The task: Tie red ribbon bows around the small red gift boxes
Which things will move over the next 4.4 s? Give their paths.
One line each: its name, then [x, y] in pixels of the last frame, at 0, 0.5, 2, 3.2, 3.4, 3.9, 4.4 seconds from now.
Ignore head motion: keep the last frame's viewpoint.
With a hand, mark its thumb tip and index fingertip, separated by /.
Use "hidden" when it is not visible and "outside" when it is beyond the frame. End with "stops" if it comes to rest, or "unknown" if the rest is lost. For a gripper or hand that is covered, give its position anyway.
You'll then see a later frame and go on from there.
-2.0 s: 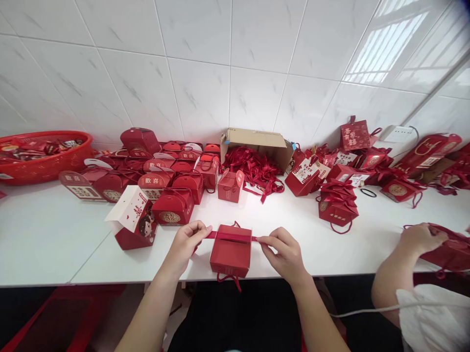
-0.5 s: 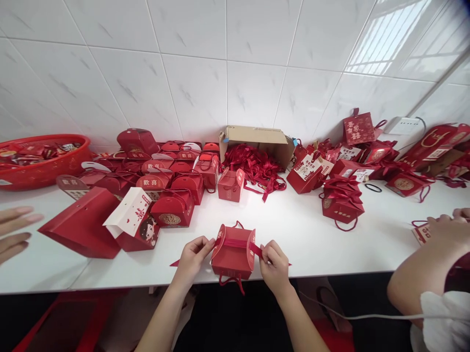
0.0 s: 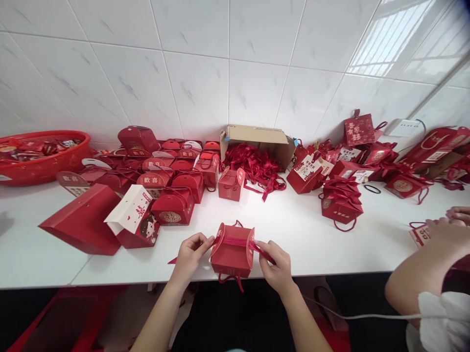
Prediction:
red satin ribbon: [234, 242] [231, 238] [237, 242] [236, 236] [237, 235] [239, 236] [244, 238]
left hand: [214, 237]/[204, 250] [209, 245]/[209, 244] [217, 239]/[206, 254] [191, 235]/[194, 233] [183, 234]/[187, 232] [191, 202]/[187, 196] [222, 189]/[216, 185]
right hand: [264, 254]/[254, 243] [264, 255]/[250, 240] [268, 250]/[263, 249] [283, 233]/[276, 229] [285, 231]/[284, 227] [299, 207]/[290, 201] [286, 192]/[284, 206]

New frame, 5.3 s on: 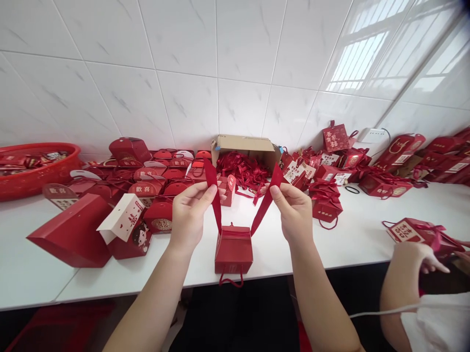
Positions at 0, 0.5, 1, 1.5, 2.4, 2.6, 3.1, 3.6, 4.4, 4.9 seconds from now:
red satin ribbon: [235, 234] [233, 234] [235, 221] [234, 221] [234, 230] [235, 237] stops
left hand: [218, 188]/[217, 185] [215, 190]/[216, 189] [237, 198]/[228, 180] [231, 200]/[227, 181] [191, 222]/[180, 203] [181, 241]/[180, 227] [213, 238]/[214, 232] [228, 243]/[219, 236] [229, 243]/[216, 250] [227, 244]/[216, 246]
right hand: [272, 188]/[267, 191] [271, 189]/[266, 192] [248, 199]/[243, 196] [248, 210]/[235, 216] [289, 229]/[287, 239] [296, 244]/[297, 256] [272, 235]/[267, 228] [248, 244]/[251, 241] [254, 233]/[256, 241] [251, 236]/[259, 244]

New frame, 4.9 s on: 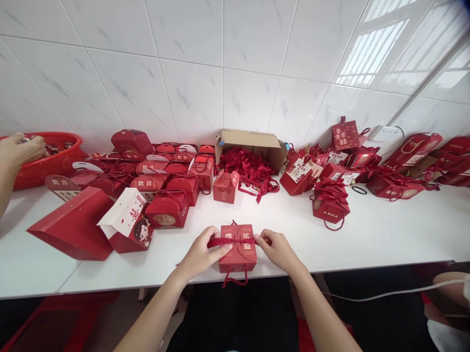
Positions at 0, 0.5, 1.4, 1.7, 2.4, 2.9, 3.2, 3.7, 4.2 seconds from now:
left hand: [230, 244]/[218, 245] [249, 242]/[247, 237] [229, 235]/[221, 241] [230, 237]/[218, 252] [238, 232]/[239, 229] [236, 238]/[236, 238] [231, 239]/[234, 239] [233, 235]/[237, 236] [235, 240]/[239, 239]
right hand: [254, 236]/[262, 244] [261, 237]/[257, 240] [244, 240]/[239, 244] [241, 237]/[238, 235] [240, 234]/[236, 244] [243, 229]/[240, 230] [240, 240]/[235, 235] [242, 237]/[237, 244] [246, 235]/[237, 240]

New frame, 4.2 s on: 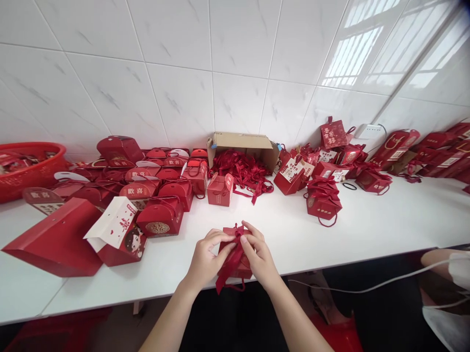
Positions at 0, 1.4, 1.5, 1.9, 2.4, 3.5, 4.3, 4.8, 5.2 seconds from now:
small red gift box with cord handles: [236, 254] [238, 268] [237, 268] [236, 268] [237, 268] stops
red satin ribbon: [237, 239] [240, 251] [239, 252] [235, 253] [236, 254] [241, 254] [246, 250] stops
left hand: [232, 244]/[236, 242] [228, 246]/[235, 247] [226, 244]/[233, 247] [225, 245]/[231, 247] [225, 243]/[234, 240] [235, 249]/[225, 257] [240, 258]/[217, 254] [243, 251]/[219, 255] [241, 250]/[219, 258]
right hand: [242, 238]/[234, 244] [251, 249]/[243, 254] [255, 250]/[246, 256] [256, 253]/[235, 249] [247, 261]/[231, 263] [248, 260]/[234, 270] [265, 247]/[264, 257] [252, 262]/[249, 251] [256, 265]/[248, 267]

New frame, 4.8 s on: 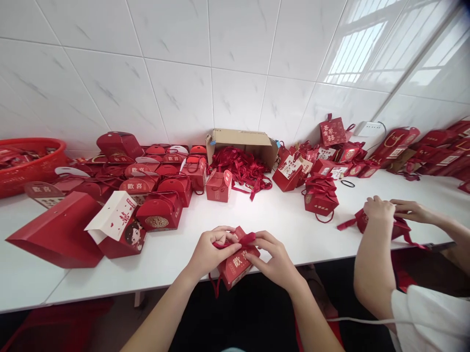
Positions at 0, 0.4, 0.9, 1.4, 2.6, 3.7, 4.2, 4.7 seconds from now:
small red gift box with cord handles: [236, 260] [236, 258] [236, 259] [235, 259] [231, 258] [242, 262] [313, 205] [323, 203]
red satin ribbon: [242, 242] [241, 242] [241, 243] [237, 244] [230, 243] [245, 253] [320, 195] [335, 191]
red gift box with white flap and cartoon print: [116, 226] [116, 226] [116, 226] [116, 226] [116, 226] [116, 226] [116, 226] [107, 231]
left hand: [239, 244]/[216, 247] [237, 243]/[216, 251] [238, 241]/[220, 245] [235, 234]/[221, 242] [235, 245]/[232, 242] [244, 252]/[234, 243] unknown
right hand: [248, 254]/[245, 244] [251, 257]/[244, 259] [256, 262]/[254, 268] [256, 240]/[248, 240] [247, 253]/[226, 256] [248, 297]/[253, 229] [309, 203]/[330, 197] [259, 241]/[265, 229]

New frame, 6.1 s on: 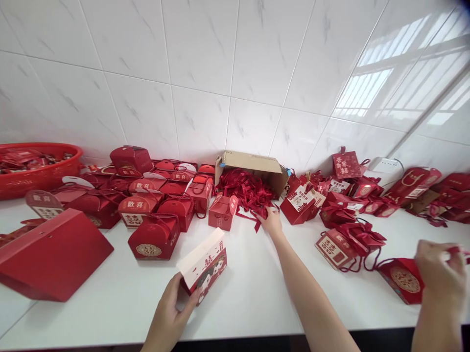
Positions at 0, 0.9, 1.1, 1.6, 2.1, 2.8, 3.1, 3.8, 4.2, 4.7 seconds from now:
flat red handle strap: hidden hidden hidden [277, 235] [273, 261] [282, 290] [283, 288] [264, 315] [256, 312] [253, 316]
flat red handle strap: hidden hidden hidden [267, 225] [261, 268] stops
gold-backed handle strap: hidden hidden hidden [258, 235] [250, 265] stops
thin red ribbon: hidden [253, 212] [249, 211] [250, 218] [247, 225] [267, 220] stops
left hand: [198, 288]/[192, 269] [197, 288]/[192, 270] [196, 289]/[190, 271] [200, 286]/[195, 269] [201, 286]/[196, 268] [203, 284]/[196, 268] [203, 283]/[197, 266] outside/[246, 346] [256, 325]/[256, 326] [249, 327]/[252, 339]

